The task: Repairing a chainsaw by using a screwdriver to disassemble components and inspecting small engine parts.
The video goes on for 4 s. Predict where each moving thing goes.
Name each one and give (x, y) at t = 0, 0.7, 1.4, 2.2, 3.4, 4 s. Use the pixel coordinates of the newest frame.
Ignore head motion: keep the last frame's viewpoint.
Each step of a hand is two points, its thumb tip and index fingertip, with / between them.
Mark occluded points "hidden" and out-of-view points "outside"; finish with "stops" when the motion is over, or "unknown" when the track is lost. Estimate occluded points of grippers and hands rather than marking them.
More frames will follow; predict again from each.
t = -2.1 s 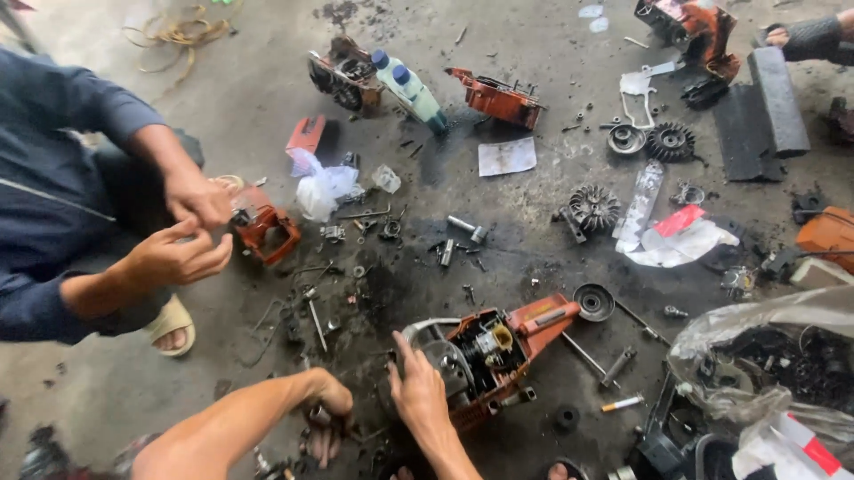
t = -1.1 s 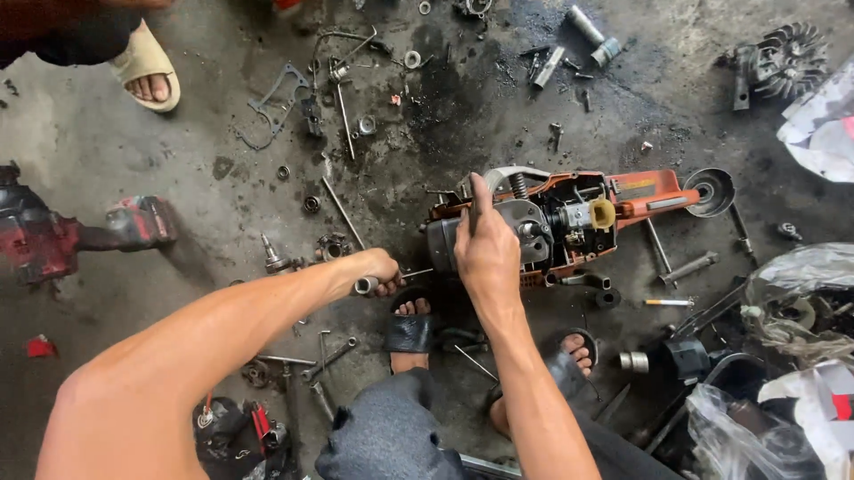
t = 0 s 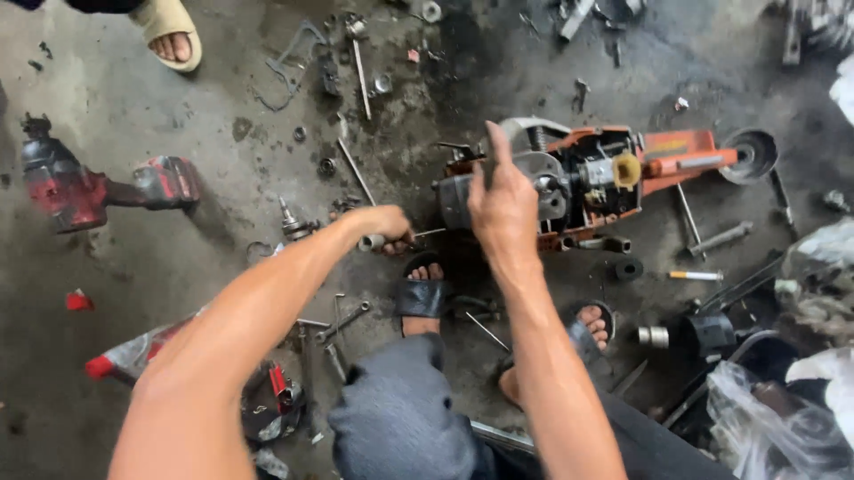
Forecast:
orange chainsaw body: (567, 187) (546, 188) (505, 178) stops
T-shaped socket screwdriver: (407, 236) (411, 226) (322, 336) (321, 307) stops
small metal seal rings: hidden (412, 243) (383, 235) (343, 225) (270, 219) (249, 201)
dark oil seal ring: (299, 133) (299, 133) (299, 133) (299, 133) hidden (336, 207)
left hand: (409, 241)/(410, 245) (409, 231)/(412, 228) (317, 371)/(307, 359) (317, 237)/(305, 226) (270, 225)/(268, 213) (258, 214)/(248, 194)
right hand: (481, 171)/(491, 121) (483, 163)/(490, 113) (407, 252)/(400, 227) (345, 229)/(360, 222) (293, 136)/(289, 120) (324, 188)/(315, 190)

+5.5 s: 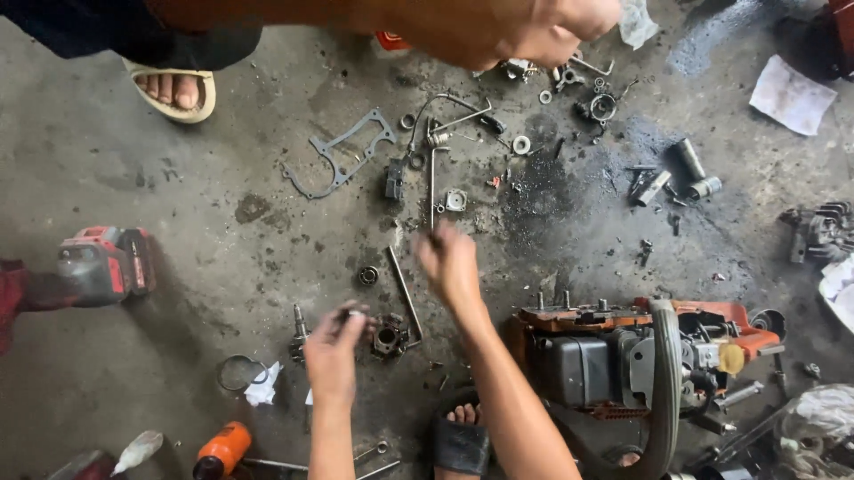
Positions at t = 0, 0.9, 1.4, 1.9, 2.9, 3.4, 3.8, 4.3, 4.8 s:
small metal seal rings: (347, 317) (383, 344) (391, 382) (386, 381) (377, 380) (371, 360) (490, 384) (409, 376) (336, 430)
dark oil seal ring: hidden (421, 332) (421, 355) (421, 360) (416, 360) (406, 351) hidden hidden hidden
left hand: (361, 324)/(356, 304) (418, 349)/(400, 306) (429, 370)/(416, 337) (412, 357)/(419, 349) (399, 374)/(405, 356) (383, 358)/(388, 353) outside (390, 356)/(409, 358) (320, 425)/(340, 412)
right hand: (427, 240)/(418, 234) (425, 332)/(426, 313) (443, 358)/(437, 330) (443, 362)/(438, 341) (436, 364)/(441, 345) (434, 360)/(435, 351) (469, 386)/(473, 354) outside (403, 320)/(397, 309)

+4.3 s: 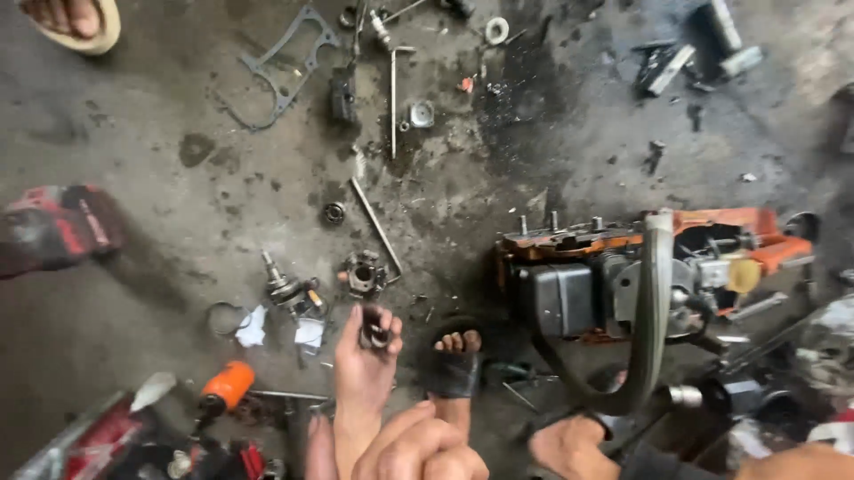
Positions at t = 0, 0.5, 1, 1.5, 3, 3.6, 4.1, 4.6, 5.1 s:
small metal seal rings: (375, 333) (323, 381) (254, 418) hidden (318, 370) (324, 372) (355, 389) (337, 384) (327, 385)
small silver seal ring: hidden hidden (355, 27) hidden (342, 349) (345, 362) (375, 375) (393, 357) (354, 384)
metal crankshaft: (284, 289) (284, 289) (284, 289) (297, 301) (259, 301) stops
left hand: (354, 314)/(375, 315) (306, 378)/(326, 364) (237, 415)/(244, 402) (325, 326)/(314, 325) (312, 388)/(303, 359) (311, 386)/(313, 360) (347, 388)/(347, 370) (329, 391)/(324, 373) (311, 394)/(328, 370)
right hand: (564, 442)/(554, 442) (373, 273)/(365, 262) (369, 29)/(349, 6) (335, 157)/(342, 160) (357, 342)/(354, 351) (357, 357)/(358, 362) (389, 372)/(387, 374) (400, 354)/(398, 344) (359, 402)/(355, 369)

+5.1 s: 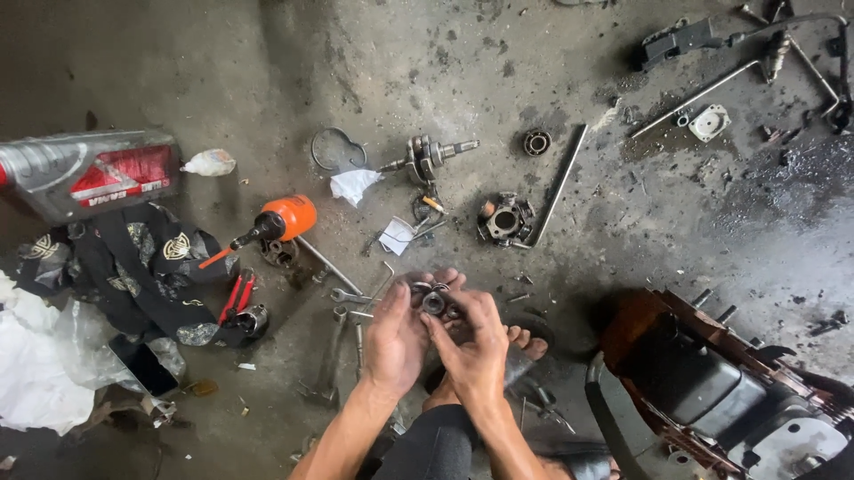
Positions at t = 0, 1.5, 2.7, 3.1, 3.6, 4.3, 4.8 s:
small metal seal rings: (422, 292) (425, 289) (402, 288) (421, 314) (420, 296) (424, 293) (440, 311)
small silver seal ring: (434, 304) (454, 301) hidden (445, 297) (467, 306) (483, 303) (472, 306)
left hand: (403, 290)/(429, 277) (414, 291)/(428, 266) (392, 307)/(396, 259) (422, 329)/(435, 268) (423, 300)/(429, 258) (412, 294)/(430, 270) (438, 319)/(433, 274)
right hand: (425, 323)/(445, 292) (460, 316)/(465, 293) (476, 309)/(473, 289) (443, 319)/(463, 286) (463, 318)/(470, 306) (480, 315)/(490, 300) (471, 320)/(481, 304)

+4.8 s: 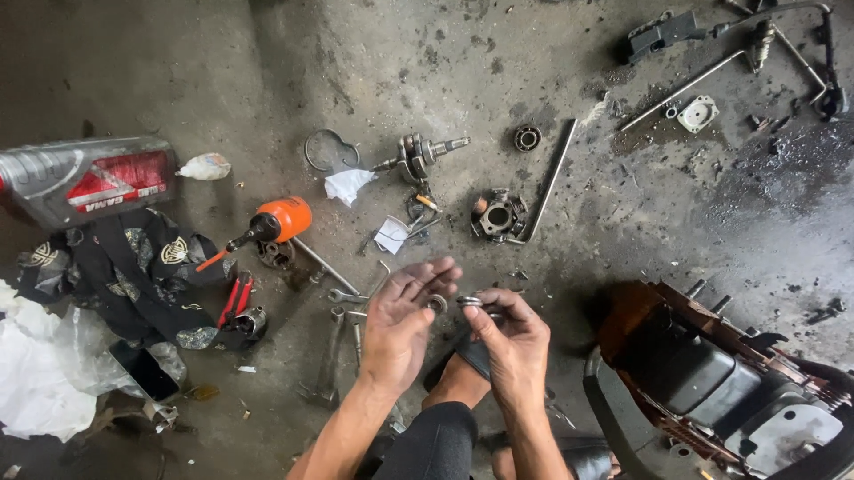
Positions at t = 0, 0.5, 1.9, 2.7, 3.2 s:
small metal seal rings: (436, 305) (434, 305) (413, 299) (421, 299) (411, 300)
small silver seal ring: (468, 301) (460, 306) (430, 329) (435, 326) (494, 325)
left hand: (435, 313)/(429, 268) (396, 282)/(421, 264) (378, 279)/(418, 273) (372, 282)/(427, 269) (361, 276)/(408, 264)
right hand: (468, 315)/(477, 299) (461, 317)/(462, 302) (434, 350)/(432, 335) (445, 336)/(437, 333) (511, 341)/(489, 275)

